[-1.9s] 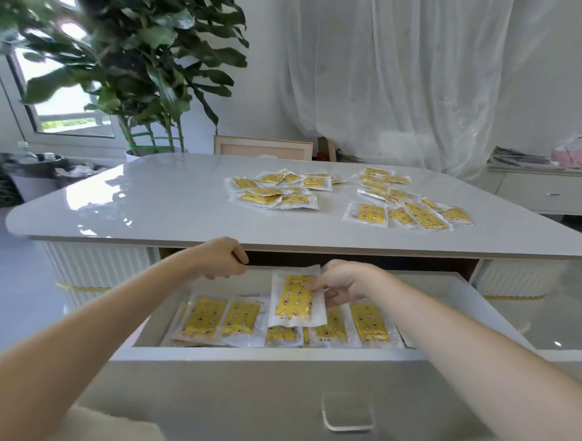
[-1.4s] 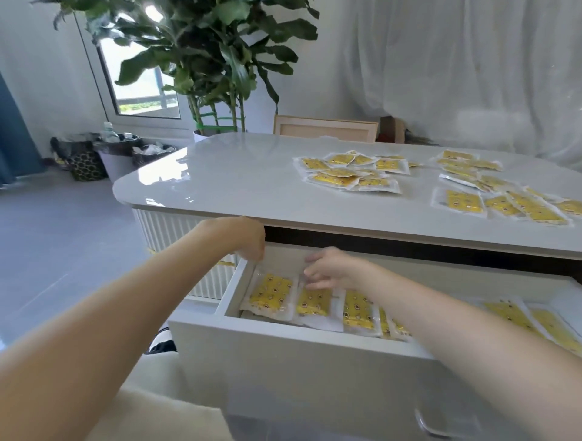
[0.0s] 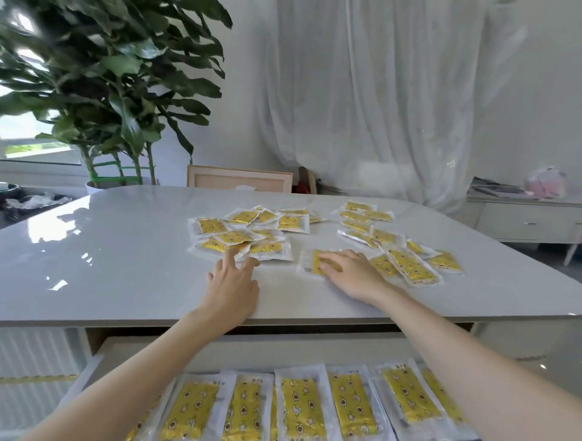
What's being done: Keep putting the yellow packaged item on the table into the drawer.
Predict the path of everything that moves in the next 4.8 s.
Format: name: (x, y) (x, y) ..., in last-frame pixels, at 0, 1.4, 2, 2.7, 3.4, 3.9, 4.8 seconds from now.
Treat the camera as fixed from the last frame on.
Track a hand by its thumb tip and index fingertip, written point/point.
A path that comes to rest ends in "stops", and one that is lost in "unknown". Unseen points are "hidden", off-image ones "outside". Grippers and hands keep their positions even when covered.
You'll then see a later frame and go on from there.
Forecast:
yellow packet: (320, 263) (328, 268) (322, 266) (281, 299) (253, 400) (249, 408) (262, 416)
bunch of yellow packets: (411, 266) (377, 242) (366, 276) (365, 301) (364, 400) (351, 383) (316, 368)
yellow packet: (384, 266) (384, 266) (378, 290) (357, 326) (352, 435) (340, 414) (284, 382)
left hand: (253, 276)/(257, 256) (332, 260)/(330, 253) (337, 272)/(326, 252) (282, 298)/(291, 272) (258, 405)/(277, 382) (246, 420)/(265, 384) (282, 363)/(276, 370)
right hand: (323, 262)/(319, 252) (371, 239)/(380, 244) (360, 262)/(373, 269) (359, 288)/(374, 289) (359, 375)/(355, 365) (350, 364)/(349, 360) (321, 360)/(313, 363)

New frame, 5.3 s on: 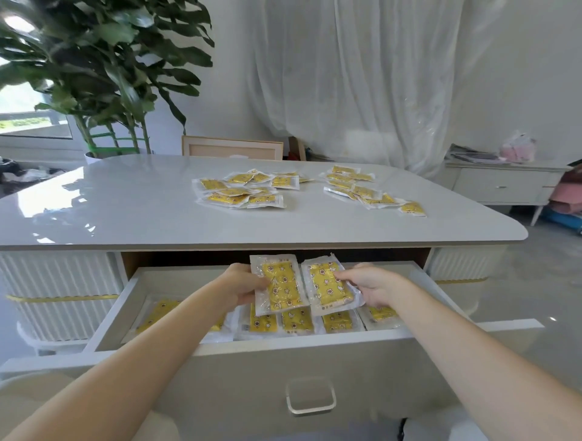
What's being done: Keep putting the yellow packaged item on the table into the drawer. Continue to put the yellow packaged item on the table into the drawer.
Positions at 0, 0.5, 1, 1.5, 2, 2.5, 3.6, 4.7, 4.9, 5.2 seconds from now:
bunch of yellow packets: (328, 283) (390, 289) (369, 303) (366, 306) (361, 309) stops
yellow packet: (280, 284) (301, 284) (310, 292) (314, 301) (316, 291) (368, 290) (399, 304) (384, 306) (384, 306) hidden
left hand: (271, 286)/(269, 281) (294, 280)/(293, 279) (305, 289)/(303, 284) (307, 295)/(308, 290) (306, 290)/(305, 286) (314, 288)/(318, 287) (312, 288)/(318, 288) (261, 233)/(269, 231) (228, 219)/(233, 210) (223, 219)/(221, 202)
right hand: (332, 279)/(332, 283) (392, 286)/(402, 285) (378, 295)/(380, 286) (366, 321)/(355, 288) (333, 278)/(331, 288) (373, 285)/(372, 287) (402, 329)/(383, 298) (337, 235)/(328, 229) (302, 221)/(294, 209) (249, 212)/(244, 184)

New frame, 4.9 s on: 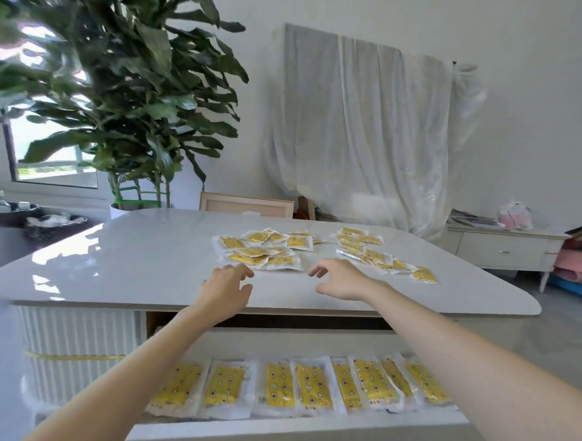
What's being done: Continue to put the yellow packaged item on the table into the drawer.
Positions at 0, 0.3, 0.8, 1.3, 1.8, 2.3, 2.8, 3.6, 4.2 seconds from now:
yellow packet: (246, 260) (246, 260) (238, 254) (244, 284) (234, 301) (234, 302) (237, 299) (239, 295) (194, 275)
yellow packet: (254, 252) (254, 252) (248, 250) (241, 270) (232, 284) (239, 284) (251, 274) (263, 252) (270, 253)
left hand: (249, 282)/(253, 273) (241, 280)/(239, 263) (237, 269)/(230, 243) (220, 273)/(226, 254) (232, 298)/(216, 270) (232, 303)/(209, 264) (237, 305)/(213, 273) (229, 292)/(222, 285) (195, 264)/(188, 269)
right hand: (317, 287)/(308, 274) (265, 274)/(261, 246) (247, 255)/(248, 245) (256, 265)/(244, 265) (226, 286)/(245, 274) (232, 282)/(253, 269) (245, 285)/(259, 272) (257, 262)/(264, 252) (264, 254)/(274, 250)

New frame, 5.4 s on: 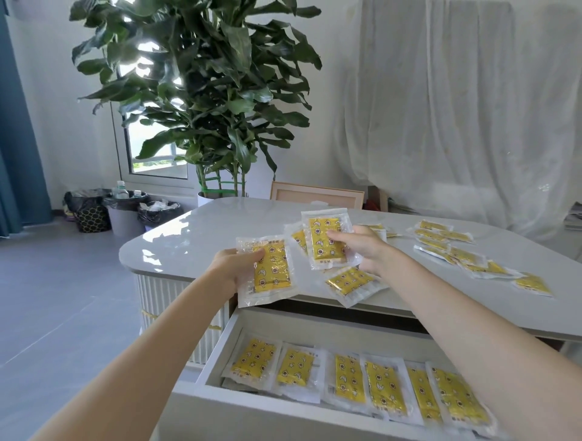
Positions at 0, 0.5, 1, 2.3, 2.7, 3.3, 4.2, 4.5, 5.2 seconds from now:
yellow packet: (268, 267) (259, 332) (276, 363) (297, 381) (299, 377) (301, 371) stops
yellow packet: (326, 238) (349, 314) (374, 361) (370, 372) (413, 372) (422, 400) stops
yellow packet: (351, 281) (351, 281) (351, 281) (351, 281) (351, 281) (351, 281) (351, 281) (351, 281) (332, 283)
left hand: (267, 253)/(257, 257) (271, 317)/(272, 317) (274, 353)/(274, 324) (337, 405)/(335, 357) (355, 420)/(360, 369) (343, 416)/(369, 365) (362, 341)/(366, 321) (334, 293)/(338, 278) (336, 289)/(315, 264)
right hand: (325, 236)/(326, 236) (348, 307)/(344, 310) (373, 356)/(368, 361) (378, 367)/(382, 360) (421, 361)/(423, 362) (417, 432)/(388, 376) (419, 335)/(408, 326) (394, 294)/(385, 276) (342, 300)/(350, 257)

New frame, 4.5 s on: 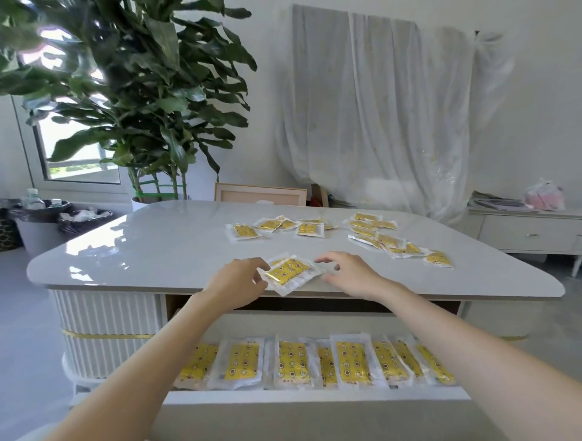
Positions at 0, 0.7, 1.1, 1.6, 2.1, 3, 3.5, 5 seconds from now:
yellow packet: (288, 271) (267, 271) (256, 270) (217, 275) (206, 326) (199, 355) stops
yellow packet: (279, 267) (285, 269) (288, 270) (274, 267) (274, 313) (284, 339) (338, 330) (330, 355)
left hand: (266, 278)/(270, 265) (270, 276)/(251, 255) (255, 278)/(247, 271) (219, 280)/(213, 274) (206, 325)/(206, 317) (203, 342)/(190, 322) (281, 331)/(282, 314) (297, 365)/(299, 364)
right hand: (320, 273)/(313, 259) (276, 286)/(284, 246) (293, 258)/(286, 246) (268, 276)/(287, 261) (272, 305)/(277, 303) (287, 337)/(285, 342) (344, 335)/(344, 335) (349, 359)/(341, 343)

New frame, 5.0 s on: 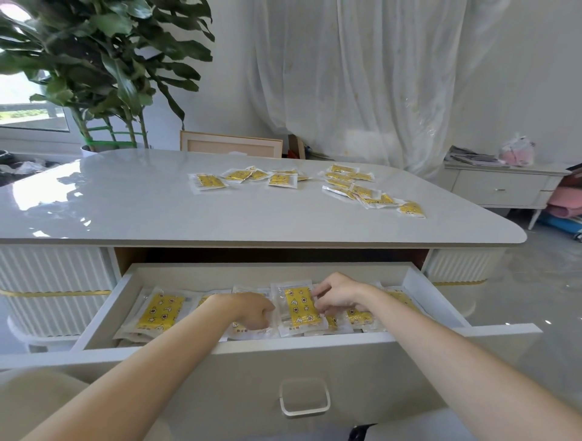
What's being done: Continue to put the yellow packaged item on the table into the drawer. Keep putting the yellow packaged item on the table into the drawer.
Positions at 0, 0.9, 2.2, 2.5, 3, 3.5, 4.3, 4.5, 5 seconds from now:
yellow packet: (411, 209) (411, 209) (411, 209) (406, 209) (381, 210) (327, 205) (314, 206) (294, 207) (248, 214)
yellow packet: (365, 192) (365, 192) (365, 192) (354, 190) (325, 193) (300, 196) (258, 201) (232, 205) (167, 218)
yellow packet: hidden hidden hidden hidden (338, 211) (302, 208) (290, 215) (269, 217) (216, 234)
yellow packet: (387, 199) (387, 199) (387, 199) (375, 199) (353, 202) (333, 182) (325, 192) (317, 197) (276, 210)
left hand: (264, 318)/(268, 317) (239, 218)/(247, 210) (342, 194)/(341, 179) (342, 200)/(342, 194) (296, 196)/(310, 195) (298, 192)/(302, 191) (302, 211)/(307, 201) (281, 212)/(284, 201) (230, 220)/(232, 206)
right hand: (318, 310)/(312, 295) (312, 208)/(301, 204) (357, 189)/(367, 188) (355, 196)/(363, 194) (328, 202)/(333, 197) (341, 185)/(335, 177) (324, 197)/(322, 195) (315, 202)/(312, 202) (281, 213)/(271, 215)

